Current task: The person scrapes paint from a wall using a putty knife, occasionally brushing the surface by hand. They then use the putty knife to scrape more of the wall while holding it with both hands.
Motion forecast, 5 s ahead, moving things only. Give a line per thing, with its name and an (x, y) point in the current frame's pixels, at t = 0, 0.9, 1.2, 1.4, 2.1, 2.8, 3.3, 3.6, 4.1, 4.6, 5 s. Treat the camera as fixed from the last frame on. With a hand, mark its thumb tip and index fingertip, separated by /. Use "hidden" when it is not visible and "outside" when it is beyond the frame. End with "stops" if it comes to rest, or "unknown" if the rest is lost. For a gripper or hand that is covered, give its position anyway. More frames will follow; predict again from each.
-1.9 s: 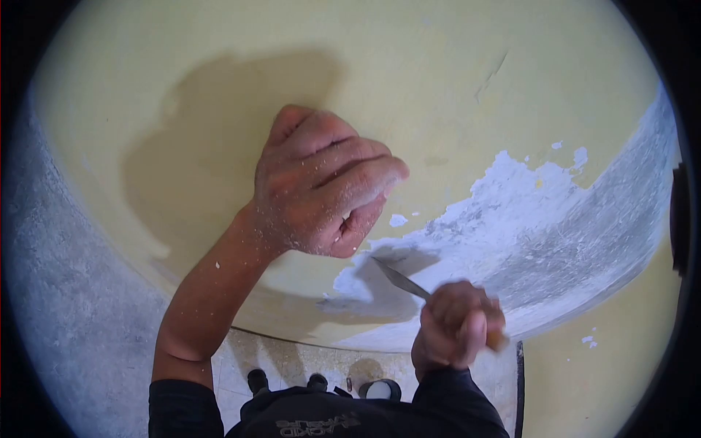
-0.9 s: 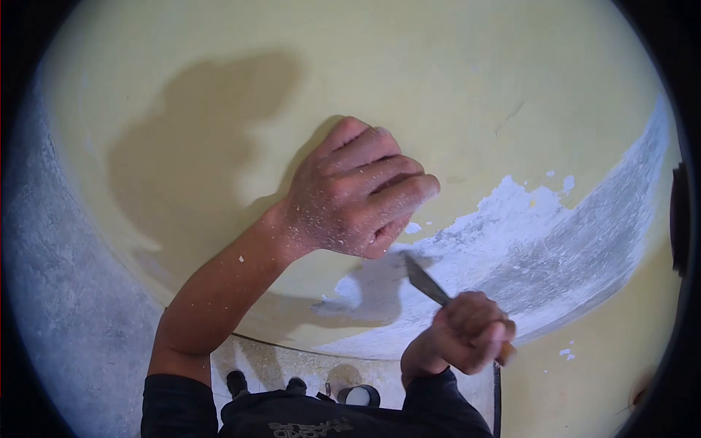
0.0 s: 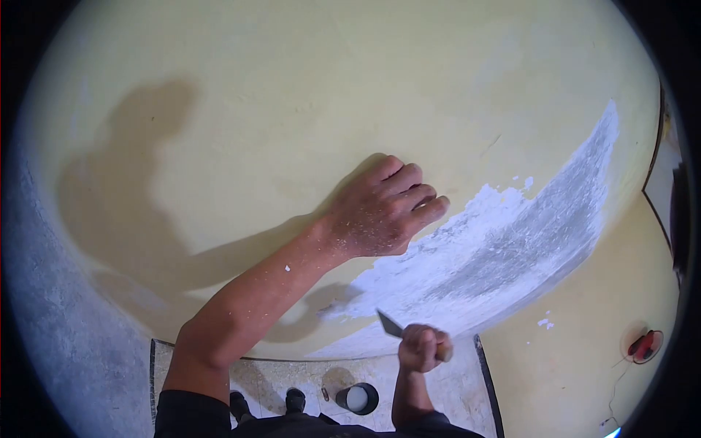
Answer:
wooden-handled putty knife: (405, 334) (431, 371) (483, 328) (495, 287) (500, 277) (536, 258) (548, 245) stops
left hand: (412, 207)/(431, 205) (462, 169)/(492, 136) (459, 169)/(486, 138) (458, 169)/(487, 138) (458, 170)/(491, 139) (461, 171)/(487, 136) stops
right hand: (427, 333)/(428, 345) (442, 363)/(443, 369) (501, 333)/(498, 336) (519, 294)/(511, 300) (516, 271)/(508, 288) (562, 260)/(548, 273) (575, 242)/(561, 257) (568, 238)/(555, 252) (569, 254)/(557, 267) (570, 242)/(558, 258) (572, 245)/(559, 258)

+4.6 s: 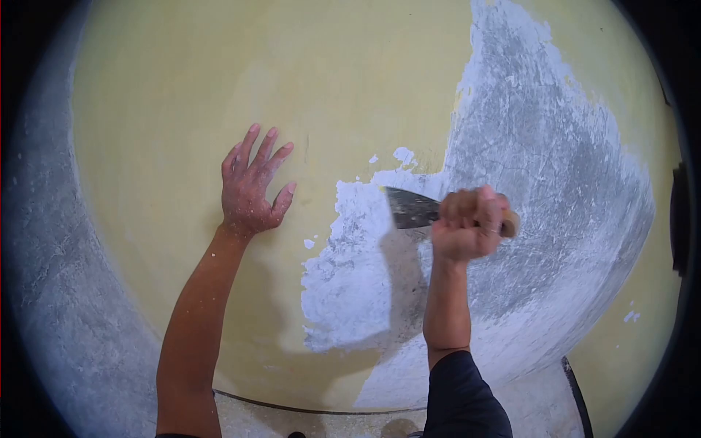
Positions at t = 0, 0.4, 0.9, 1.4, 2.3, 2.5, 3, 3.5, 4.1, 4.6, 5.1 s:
wooden-handled putty knife: (442, 212) (447, 212) (445, 209) (427, 217) (437, 206) (437, 207) (433, 201) (435, 208) (417, 210) (409, 382) outside
left hand: (286, 184)/(286, 147) (286, 185)/(286, 148) (286, 184)/(287, 148) (286, 184)/(287, 147) (287, 184)/(287, 148) (287, 185)/(288, 147) (287, 184)/(287, 145) (286, 184)/(286, 147) (285, 184)/(287, 146) (335, 321)/(328, 283) (329, 346)/(302, 323)
right hand: (490, 191)/(484, 223) (491, 194)/(487, 223) (487, 187)/(487, 219) (482, 199)/(475, 229) (476, 180)/(479, 210) (478, 180)/(481, 211) (482, 163)/(484, 201) (470, 193)/(474, 221) (465, 183)/(464, 215) (448, 358)/(437, 378) (458, 427)/(448, 432)

